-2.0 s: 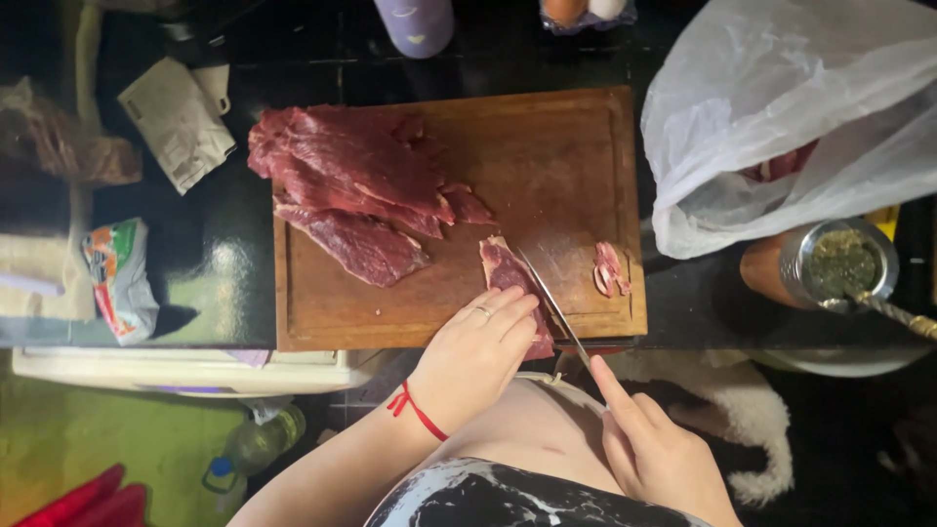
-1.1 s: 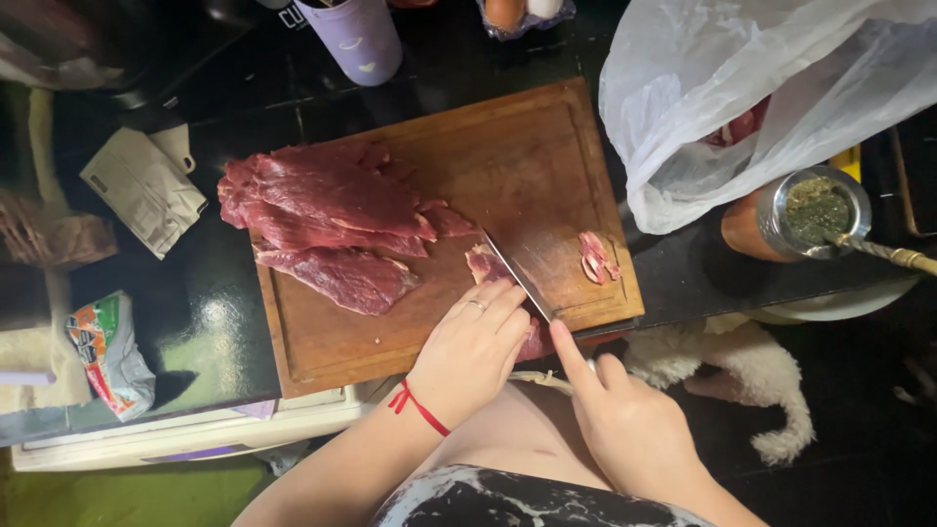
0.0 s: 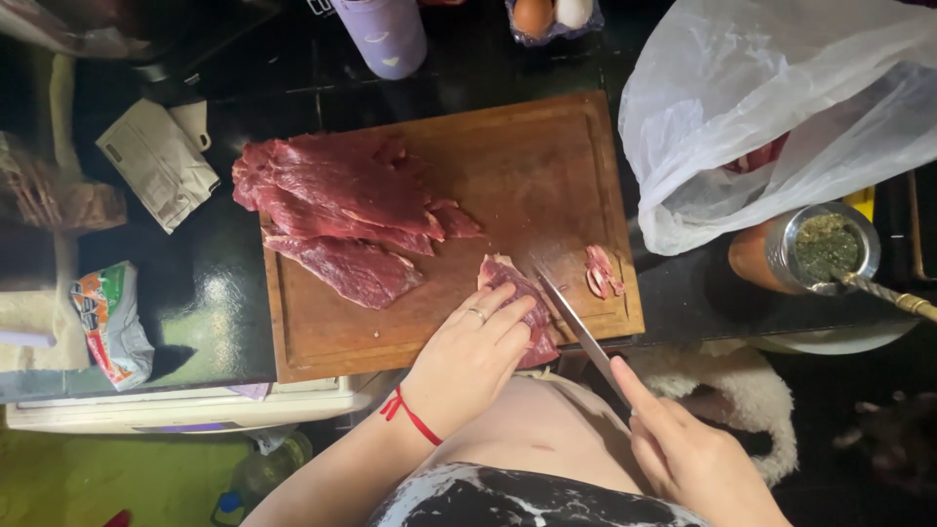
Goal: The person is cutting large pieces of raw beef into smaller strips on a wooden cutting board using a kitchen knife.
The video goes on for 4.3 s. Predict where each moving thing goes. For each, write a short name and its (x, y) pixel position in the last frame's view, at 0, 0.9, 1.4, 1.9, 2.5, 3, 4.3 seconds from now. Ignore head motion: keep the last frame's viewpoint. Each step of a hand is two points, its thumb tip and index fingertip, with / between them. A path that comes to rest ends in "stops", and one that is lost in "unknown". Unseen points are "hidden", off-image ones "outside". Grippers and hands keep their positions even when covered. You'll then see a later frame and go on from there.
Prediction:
kitchen knife: (584, 337) (527, 278) (596, 292) (541, 279) (545, 281) (642, 320) (646, 308)
thin raw beef slice: (520, 310) (515, 311) (515, 310) (507, 314) (511, 312) (511, 313) (490, 306)
left hand: (521, 344)/(523, 338) (511, 324)/(506, 320) (506, 330)/(501, 322) (491, 311)/(494, 301) (489, 306)/(493, 294) (491, 330)/(495, 324) (520, 319)/(535, 304)
right hand: (638, 435)/(622, 363) (603, 372)/(571, 316) (677, 393)/(646, 323) (645, 344)/(586, 303) (648, 346)/(592, 302) (709, 381)/(681, 329) (719, 387)/(690, 328)

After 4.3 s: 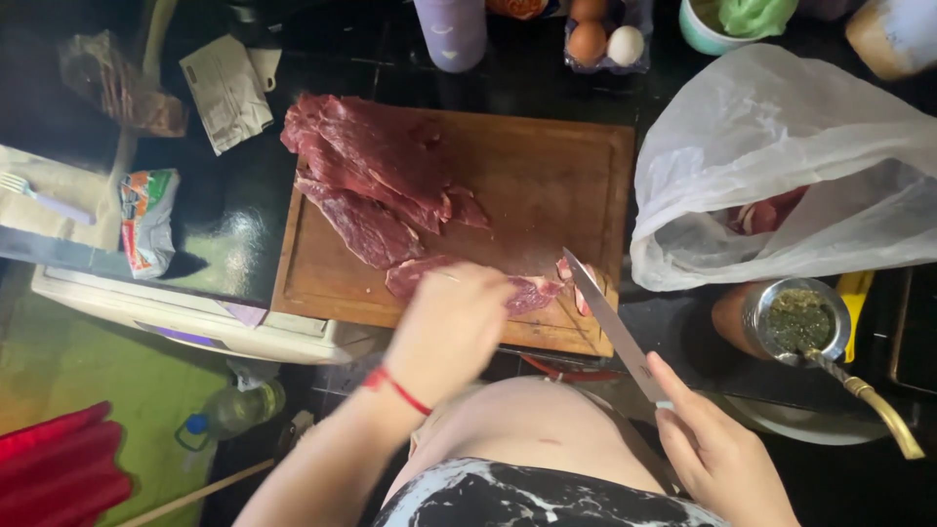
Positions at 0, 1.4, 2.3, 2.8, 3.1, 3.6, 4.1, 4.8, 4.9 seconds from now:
kitchen knife: (618, 334) (523, 292) (615, 330) (544, 304) (522, 294) (564, 322) (587, 300) (593, 260) (574, 273)
thin raw beef slice: (471, 285) (451, 291) (456, 291) (447, 287) (444, 283) (449, 285) (469, 293) (477, 297) (483, 300)
left hand: (494, 304)/(512, 296) (509, 335)/(530, 314) (509, 334)/(532, 316) (486, 318)/(505, 295) (484, 314)/(503, 295) (483, 314)/(502, 294) (413, 299)/(385, 259) (424, 297)/(412, 303) (427, 301)/(416, 304)
right hand: (664, 424)/(652, 362) (599, 357)/(564, 314) (702, 428)/(664, 364) (625, 374)/(588, 325) (604, 355)/(562, 310) (667, 389)/(610, 339) (649, 388)/(626, 323) (644, 359)/(626, 294) (628, 362)/(609, 299)

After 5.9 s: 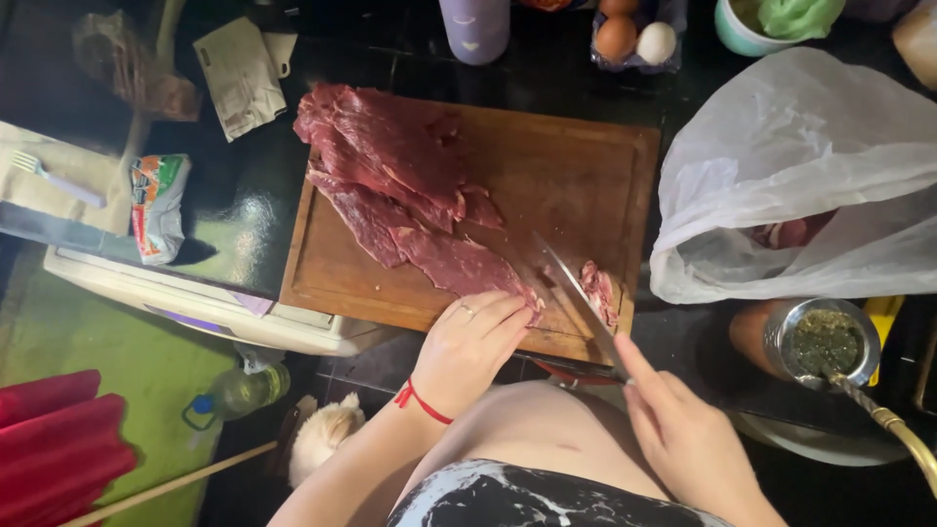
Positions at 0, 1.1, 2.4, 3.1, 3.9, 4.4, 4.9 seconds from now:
kitchen knife: (589, 310) (552, 314) (589, 337) (571, 326) (546, 285) (606, 323) (652, 339)
thin raw beef slice: (466, 266) (465, 267) (463, 261) (454, 260) (445, 255) (456, 253) (364, 133)
left hand: (524, 326)/(530, 310) (525, 320)/(528, 313) (518, 315)/(517, 311) (536, 299)/(515, 290) (521, 292)/(514, 289) (457, 268)/(481, 270) (361, 128)/(347, 68)
right hand: (630, 402)/(621, 339) (608, 420)/(593, 356) (630, 434)/(625, 372) (590, 436)/(595, 373) (567, 394)/(570, 330) (625, 409)/(639, 354) (654, 436)/(677, 381)

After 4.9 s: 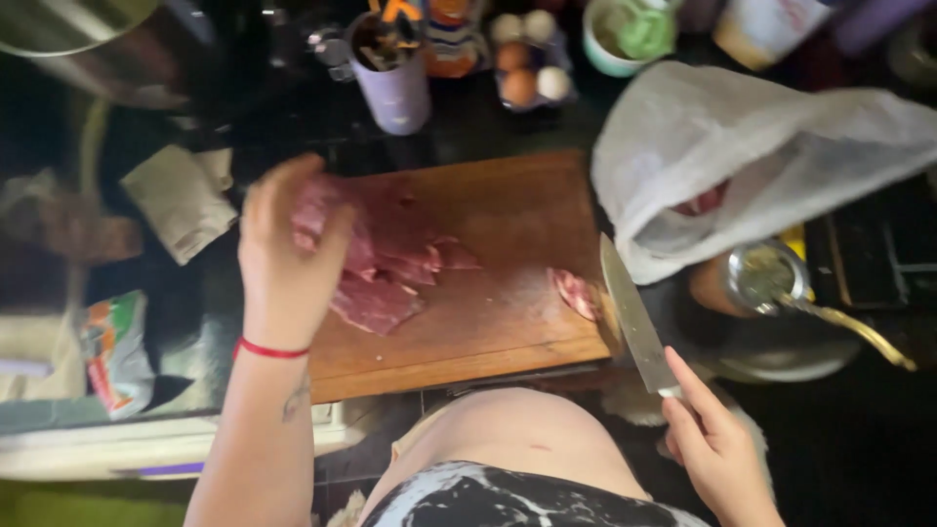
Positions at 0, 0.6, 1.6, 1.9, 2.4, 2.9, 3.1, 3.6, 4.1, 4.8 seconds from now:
kitchen knife: (635, 322) (661, 388) (714, 382) (696, 387) (686, 382) (694, 380) (691, 379) (686, 380) (660, 369) (641, 326)
thin raw beef slice: hidden hidden hidden (704, 157) (691, 154) (704, 146) (706, 132) (756, 134) (636, 185) (494, 274)
white plastic bag: (725, 161) (758, 156) (730, 160) (720, 157) stops
left hand: (339, 213)/(317, 165) (722, 263)/(724, 256) (756, 126)/(743, 155) (738, 134)/(723, 134) (697, 198)/(685, 164) (726, 164)/(711, 160) (743, 139)/(721, 139) (843, 80)/(809, 112) (720, 163)/(740, 164) (520, 388)/(515, 378)
right hand: (669, 406)/(669, 351) (731, 462)/(712, 421) (805, 450)/(779, 413) (784, 453)/(759, 412) (774, 461)/(752, 420) (780, 448)/(755, 413) (777, 446)/(751, 410) (773, 447)/(746, 411) (741, 422)/(723, 398) (698, 395)/(692, 362)

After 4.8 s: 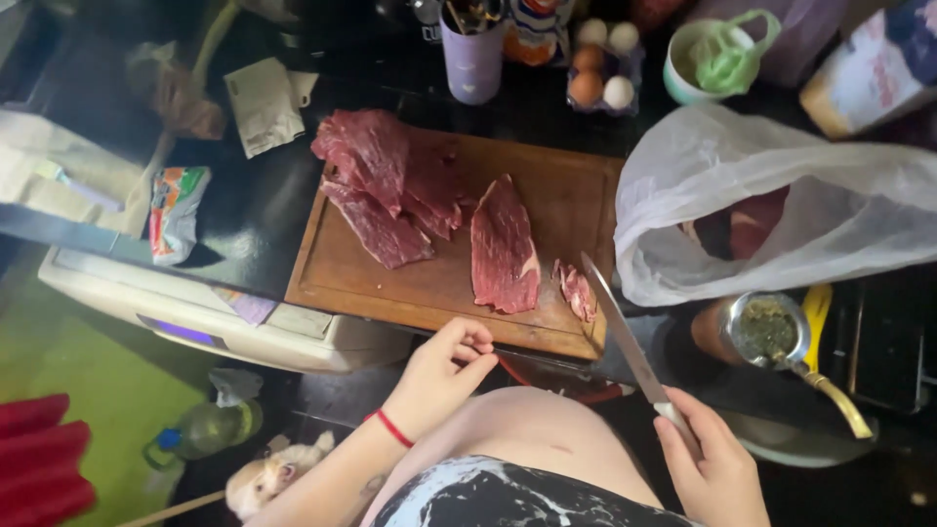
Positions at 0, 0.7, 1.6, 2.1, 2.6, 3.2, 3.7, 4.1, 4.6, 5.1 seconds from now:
kitchen knife: (630, 346) (555, 300) (538, 265) (535, 242) (570, 330) (581, 308) (572, 341) (572, 290) (564, 262) (547, 263)
thin raw beef slice: (504, 246) (502, 227) (499, 229) (498, 228) (504, 231) (504, 228) (502, 231) (505, 229) (501, 229) (497, 224)
left hand: (491, 356)/(491, 346) (529, 291)/(526, 288) (509, 298)/(514, 297) (507, 294)/(514, 294) (512, 307)/(526, 290) (502, 289)/(526, 278) (491, 294)/(531, 272) (511, 276)/(525, 270) (500, 287)/(508, 285) (516, 297)/(491, 304)
right hand: (662, 427)/(667, 395) (560, 384)/(570, 329) (551, 355)/(552, 302) (545, 333)/(548, 281) (586, 410)/(591, 360) (593, 387)/(599, 340) (595, 437)/(601, 375) (580, 384)/(588, 325) (573, 343)/(582, 289) (551, 347)/(563, 293)

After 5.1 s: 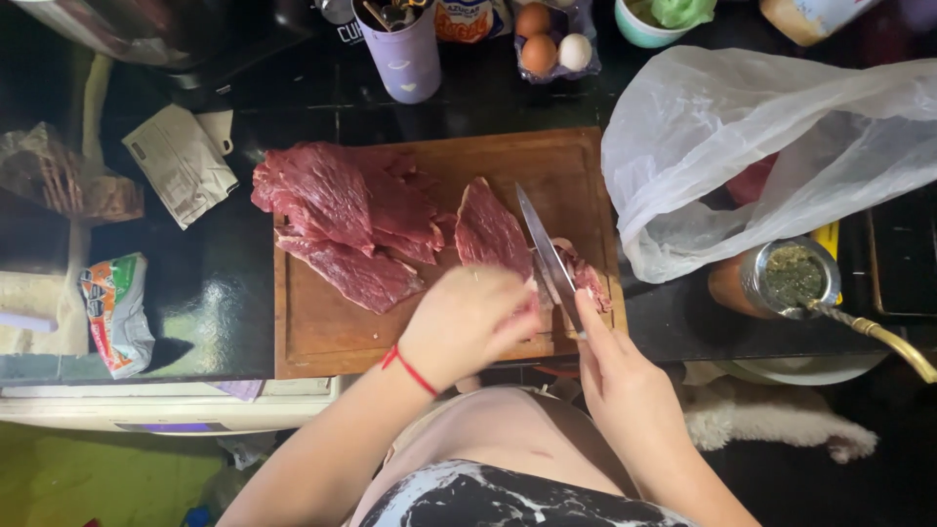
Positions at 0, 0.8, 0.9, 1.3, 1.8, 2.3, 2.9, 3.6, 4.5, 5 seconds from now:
kitchen knife: (553, 266) (519, 219) (514, 207) (578, 278) (607, 276) (615, 233) (642, 298) (624, 307) (638, 312) (560, 299)
thin raw beef slice: (492, 243) (502, 259) (503, 258) (493, 253) (497, 250) (495, 243) (532, 254) (478, 290) (481, 301) (453, 295)
left hand: (536, 319)/(509, 331) (513, 258)/(516, 256) (516, 259)/(520, 253) (528, 320)/(516, 261) (519, 320)/(527, 319) (508, 297)/(521, 286) (493, 211)/(522, 198) (392, 277)/(408, 264) (419, 293)/(418, 299) (525, 320)/(533, 298)
right hand: (582, 354)/(580, 296) (554, 297)/(535, 244) (547, 290)/(528, 235) (604, 363)/(601, 303) (647, 334)/(638, 291) (647, 311)/(649, 258) (690, 373)/(685, 331) (674, 389)/(661, 323) (683, 394)/(672, 336) (622, 368)/(588, 311)

